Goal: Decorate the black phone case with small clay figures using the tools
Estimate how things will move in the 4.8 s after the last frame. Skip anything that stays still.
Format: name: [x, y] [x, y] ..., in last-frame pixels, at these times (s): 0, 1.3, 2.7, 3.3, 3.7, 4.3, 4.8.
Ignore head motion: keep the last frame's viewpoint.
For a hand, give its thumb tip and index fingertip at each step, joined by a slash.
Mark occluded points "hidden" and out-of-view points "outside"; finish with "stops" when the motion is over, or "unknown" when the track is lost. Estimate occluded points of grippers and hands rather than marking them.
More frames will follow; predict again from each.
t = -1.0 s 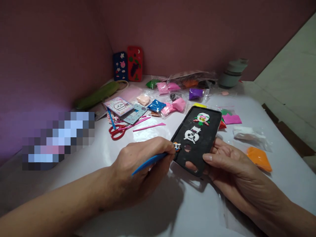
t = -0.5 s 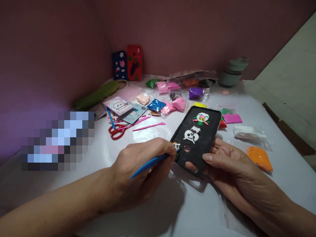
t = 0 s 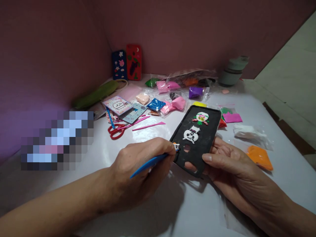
blue plastic sculpting tool: [149, 165] [147, 140] [145, 141] stops
left hand: [167, 157]/[173, 161] [167, 146]/[168, 153] [165, 148]/[168, 156] stops

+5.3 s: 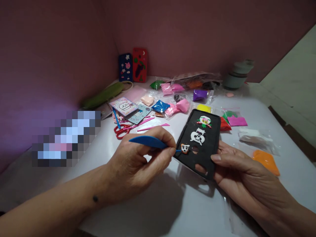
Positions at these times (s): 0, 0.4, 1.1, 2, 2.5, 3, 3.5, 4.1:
blue plastic sculpting tool: [153, 142] [153, 143] [153, 142] [153, 143] [154, 144] [153, 144] [154, 122] [165, 131]
left hand: [171, 150]/[174, 156] [171, 150]/[174, 154] [171, 150]/[174, 156] [170, 150]/[173, 156] [172, 152]/[174, 157] [172, 152]/[174, 157] [167, 123]/[169, 138] [178, 133]/[175, 143]
right hand: [210, 151]/[203, 136] [211, 151]/[205, 137] [211, 153]/[204, 136] [210, 153]/[204, 139] [210, 154]/[204, 138] [210, 153]/[204, 137] [213, 152]/[204, 128] [215, 165]/[193, 138]

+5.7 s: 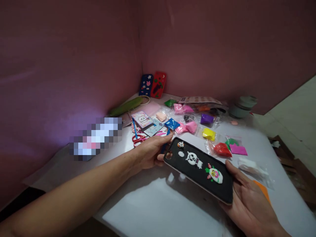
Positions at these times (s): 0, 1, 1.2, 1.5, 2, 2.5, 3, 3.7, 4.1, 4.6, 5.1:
black phone case with clay figures: [198, 169] [199, 181] [201, 169] [206, 150] [215, 153] [207, 163] [201, 167] [200, 165] stops
blue plastic sculpting tool: [165, 140] [167, 137] [167, 138] [166, 139] [172, 148] [174, 146] [174, 150] stops
right hand: [217, 165]/[209, 157] [238, 183]/[226, 181] [243, 168]/[222, 161] [248, 155]/[225, 143] [229, 158]/[223, 148] [221, 158]/[211, 149] [217, 161]/[206, 151] [220, 164]/[204, 149] [212, 170]/[202, 148] [209, 180]/[196, 151] [209, 178]/[197, 150]

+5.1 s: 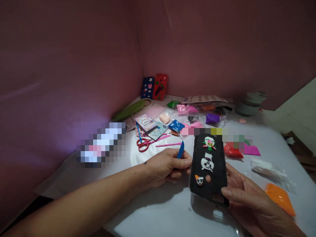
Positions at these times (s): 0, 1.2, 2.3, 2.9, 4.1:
black phone case with clay figures: [209, 169] [205, 163] [213, 174] [213, 182] [212, 181]
blue plastic sculpting tool: [181, 153] [179, 149] [182, 151] [182, 151] [178, 143]
left hand: [196, 161]/[189, 166] [191, 155]/[187, 162] [194, 158]/[193, 167] [193, 160]/[193, 168] [187, 154]/[185, 160]
right hand: [221, 184]/[205, 152] [224, 182]/[208, 153] [222, 204]/[206, 169] [224, 216]/[205, 192] [232, 169]/[225, 166]

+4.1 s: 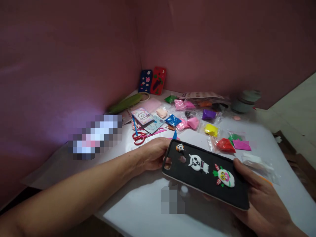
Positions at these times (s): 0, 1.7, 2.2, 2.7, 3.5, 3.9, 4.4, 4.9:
black phone case with clay figures: [205, 172] [207, 168] [208, 174] [211, 175] [208, 158] [207, 161] [197, 160] [184, 155]
blue plastic sculpting tool: [174, 137] [172, 136] [172, 137] [177, 142] [177, 144] [177, 144] [173, 140] [169, 136]
left hand: [182, 148]/[181, 153] [182, 143]/[177, 150] [184, 140]/[173, 153] [186, 149]/[171, 156] [191, 150]/[184, 157] [191, 151]/[187, 158] [186, 145]/[180, 151] [183, 141]/[173, 147]

